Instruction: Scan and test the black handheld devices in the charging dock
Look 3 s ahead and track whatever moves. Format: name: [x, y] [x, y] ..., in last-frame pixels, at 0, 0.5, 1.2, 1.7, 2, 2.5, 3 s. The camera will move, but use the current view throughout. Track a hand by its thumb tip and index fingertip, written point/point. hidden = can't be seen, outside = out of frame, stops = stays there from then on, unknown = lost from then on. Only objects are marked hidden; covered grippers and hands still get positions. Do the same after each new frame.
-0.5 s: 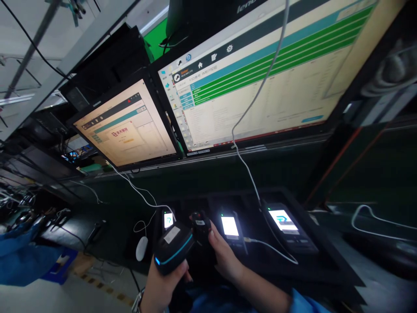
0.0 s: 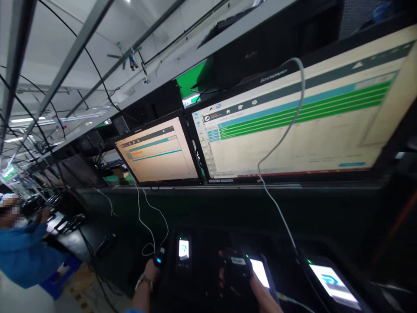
black handheld device: [237, 271] [234, 272] [188, 271] [201, 283] [185, 279] [182, 279] [194, 271]
white USB cable: [140, 222] [140, 222] [168, 214] [170, 216] [175, 213] [178, 211] [181, 212]
right hand: [246, 264]/[223, 253] [246, 261]/[217, 255] [194, 245]/[195, 254] [200, 264]/[205, 270] [202, 254]/[205, 258] [197, 269]/[195, 275] [231, 273]/[219, 266]

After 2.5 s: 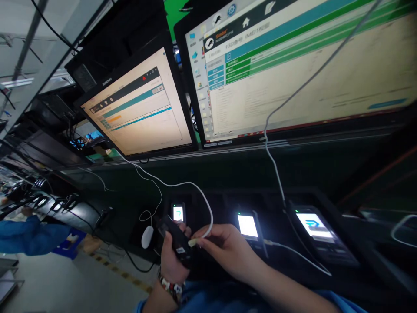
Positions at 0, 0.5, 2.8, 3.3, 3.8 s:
black handheld device: [177, 242] [187, 232] hidden [209, 223] [201, 175]
black slotted device tray: [251, 242] [251, 242] [251, 242] [239, 226] [226, 177]
white USB cable: [168, 184] [170, 185] [162, 164] stops
white USB cable with tag: [266, 140] [266, 140] [306, 148] [302, 140] [298, 132]
left hand: [169, 230]/[175, 224] [183, 220]/[189, 218] unknown
right hand: [193, 240]/[190, 245] [225, 234]/[213, 228] [351, 231]/[345, 237] unknown

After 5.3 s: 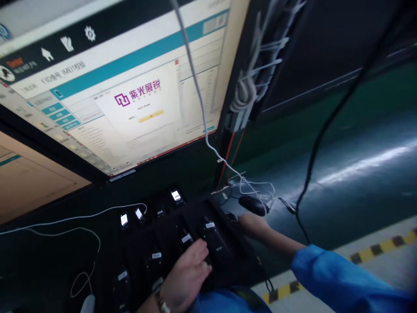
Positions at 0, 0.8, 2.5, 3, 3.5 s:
black barcode scanner with white label: [232, 220] [261, 226] [258, 230] stops
black handheld device: [214, 239] [220, 232] [182, 256] [189, 262] [192, 254]
white USB cable with tag: [220, 160] [220, 160] [205, 156] [172, 194] [199, 160]
left hand: [207, 266]/[203, 240] [241, 248]/[225, 238] [166, 242]/[189, 248] [183, 240]/[205, 257] [187, 239]/[197, 242]
right hand: [234, 221]/[242, 228] [273, 246]/[261, 236] [228, 208]/[231, 211] [230, 280]/[216, 284] [224, 276]/[217, 285]

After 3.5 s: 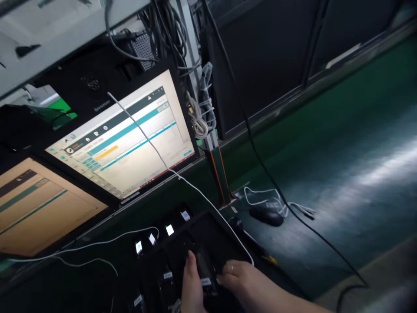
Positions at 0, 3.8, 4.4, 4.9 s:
black handheld device: [203, 271] hidden [216, 228] [216, 228]
white USB cable: [91, 245] [79, 245] [75, 250] [70, 256]
left hand: [189, 250]/[203, 254] [134, 276]/[134, 275] unknown
right hand: [225, 281]/[222, 293] [144, 247]/[144, 249] unknown

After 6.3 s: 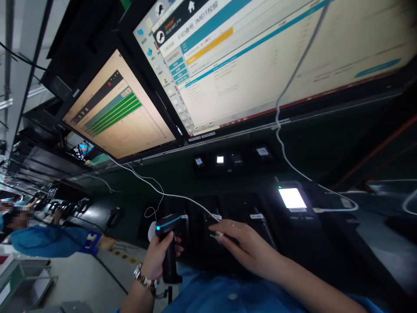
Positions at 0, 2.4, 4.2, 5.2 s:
black barcode scanner with blue light: [169, 235] [151, 222] [164, 227] [162, 225]
black handheld device: [183, 229] [183, 229] [183, 229] [175, 233]
left hand: [174, 231]/[173, 234] [156, 223]/[157, 227] [163, 228]/[164, 222] [177, 242]/[183, 229]
right hand: [217, 234]/[206, 231] [203, 227]/[196, 222] [205, 236]/[189, 224] [191, 233]/[187, 236]

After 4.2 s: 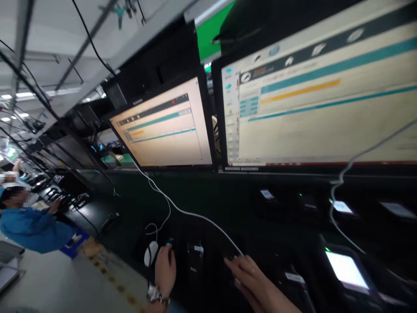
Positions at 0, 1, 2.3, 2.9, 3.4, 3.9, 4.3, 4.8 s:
black handheld device: [195, 261] [191, 263] [203, 256] [203, 259] [188, 235] stops
black handheld device: [298, 290] [298, 290] [298, 290] [298, 290] [298, 290] [308, 293] [312, 295] [316, 293]
white USB cable: [179, 210] [180, 210] [183, 206] [186, 205] [182, 195] stops
left hand: [170, 251]/[170, 244] [195, 277]/[201, 261] [212, 280]/[209, 265] [217, 289]/[211, 267] [196, 249]/[189, 235] [311, 307]/[315, 283] [302, 288]/[276, 263] [325, 312]/[276, 264]
right hand: [236, 281]/[217, 259] [217, 271]/[210, 273] [226, 269]/[215, 266] [223, 277]/[215, 278] [347, 284]/[316, 265] [408, 309]/[379, 310] outside unknown

